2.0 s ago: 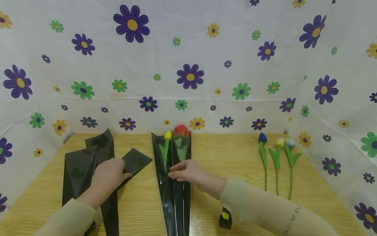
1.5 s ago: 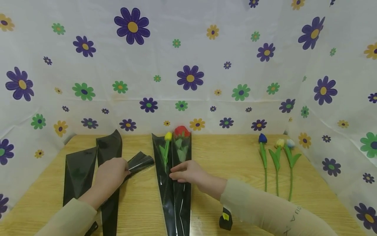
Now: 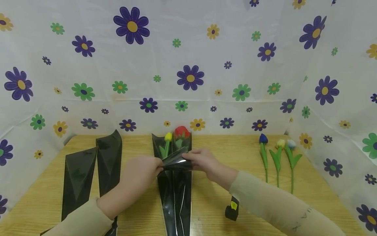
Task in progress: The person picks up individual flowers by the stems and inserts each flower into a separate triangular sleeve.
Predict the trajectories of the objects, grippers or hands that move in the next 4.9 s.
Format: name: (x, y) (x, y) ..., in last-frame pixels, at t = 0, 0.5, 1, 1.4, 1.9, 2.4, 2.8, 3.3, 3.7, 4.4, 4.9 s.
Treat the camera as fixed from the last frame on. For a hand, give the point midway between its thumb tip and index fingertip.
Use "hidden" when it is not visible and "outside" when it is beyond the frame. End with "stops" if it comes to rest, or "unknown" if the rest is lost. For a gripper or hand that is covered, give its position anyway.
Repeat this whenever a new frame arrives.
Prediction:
black triangular flower sleeve: (164, 165) (147, 172) (149, 171) (151, 171) (151, 171) (149, 173) (145, 176) stops
left hand: (158, 167) (162, 165) (167, 169) (174, 165) (188, 163) (186, 165) (182, 161) (179, 160) (179, 160) (180, 164) (180, 164)
right hand: (178, 154) (183, 157) (188, 161) (190, 162) (189, 164) (188, 165) (190, 165) (192, 169) (194, 169) (197, 173) (197, 172)

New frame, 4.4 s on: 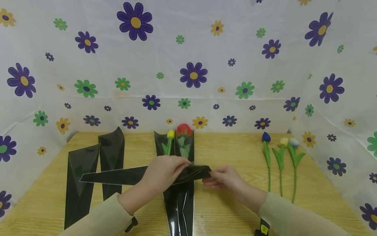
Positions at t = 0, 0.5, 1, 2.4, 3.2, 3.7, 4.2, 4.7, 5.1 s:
black triangular flower sleeve: (146, 175) (146, 176) (142, 181) (140, 183) (139, 184) (140, 183) stops
dark blue tulip: (269, 162) (269, 162) (269, 162) (269, 162) (269, 164) (269, 165) (272, 165) (271, 166) (263, 156)
right hand: (200, 171) (200, 170) (216, 164) (262, 157) (258, 167) (259, 167) (260, 167) (258, 166) (251, 157)

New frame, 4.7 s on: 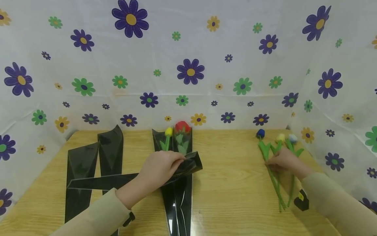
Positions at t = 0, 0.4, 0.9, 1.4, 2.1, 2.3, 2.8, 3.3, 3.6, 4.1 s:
black triangular flower sleeve: (139, 179) (139, 179) (139, 179) (140, 179) (140, 179) (141, 179) (142, 180) (143, 179) (144, 176) (146, 170)
dark blue tulip: (269, 162) (260, 152) (257, 139) (254, 133) (244, 135) (241, 136) (228, 139) (213, 147) (211, 149) (210, 152)
right hand: (256, 162) (249, 153) (245, 138) (241, 132) (230, 135) (226, 137) (213, 141) (198, 152) (195, 155) (193, 156)

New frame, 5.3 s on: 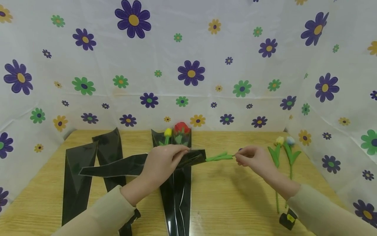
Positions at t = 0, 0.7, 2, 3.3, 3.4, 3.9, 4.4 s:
black triangular flower sleeve: (145, 164) (145, 164) (147, 174) (152, 173) stops
dark blue tulip: (211, 159) (207, 161) (193, 168) (181, 168) stops
left hand: (182, 149) (182, 150) (188, 153) (193, 152) stops
right hand: (226, 153) (242, 148) (223, 144) (205, 150) (204, 151) (203, 151) (209, 149)

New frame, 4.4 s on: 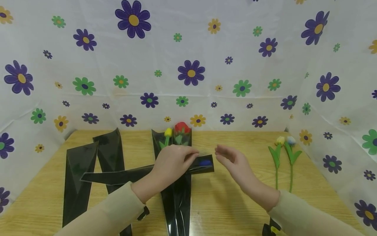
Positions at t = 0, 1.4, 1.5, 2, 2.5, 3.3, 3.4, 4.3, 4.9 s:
black triangular flower sleeve: (151, 172) (160, 169) (160, 169) (170, 167) (174, 172) (186, 171) (185, 170) (194, 168) (197, 167)
dark blue tulip: (178, 168) (186, 166) (186, 166) (186, 166) (193, 164) (204, 153) (203, 153) (206, 149) (203, 153)
left hand: (193, 152) (201, 150) (201, 151) (178, 148) (170, 159) (186, 153) (186, 151) (188, 147) (189, 150)
right hand: (209, 149) (199, 159) (199, 160) (202, 159) (211, 150) (205, 149) stops

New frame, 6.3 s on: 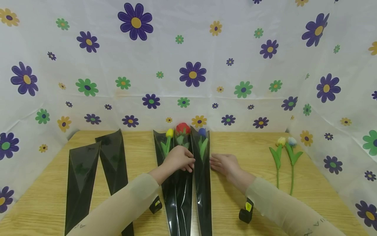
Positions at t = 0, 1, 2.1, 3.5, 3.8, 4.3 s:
left hand: (189, 156) (188, 156) (159, 153) (93, 157) (89, 169) (91, 171)
right hand: (206, 153) (206, 154) (214, 159) (223, 142) (221, 141) (205, 144)

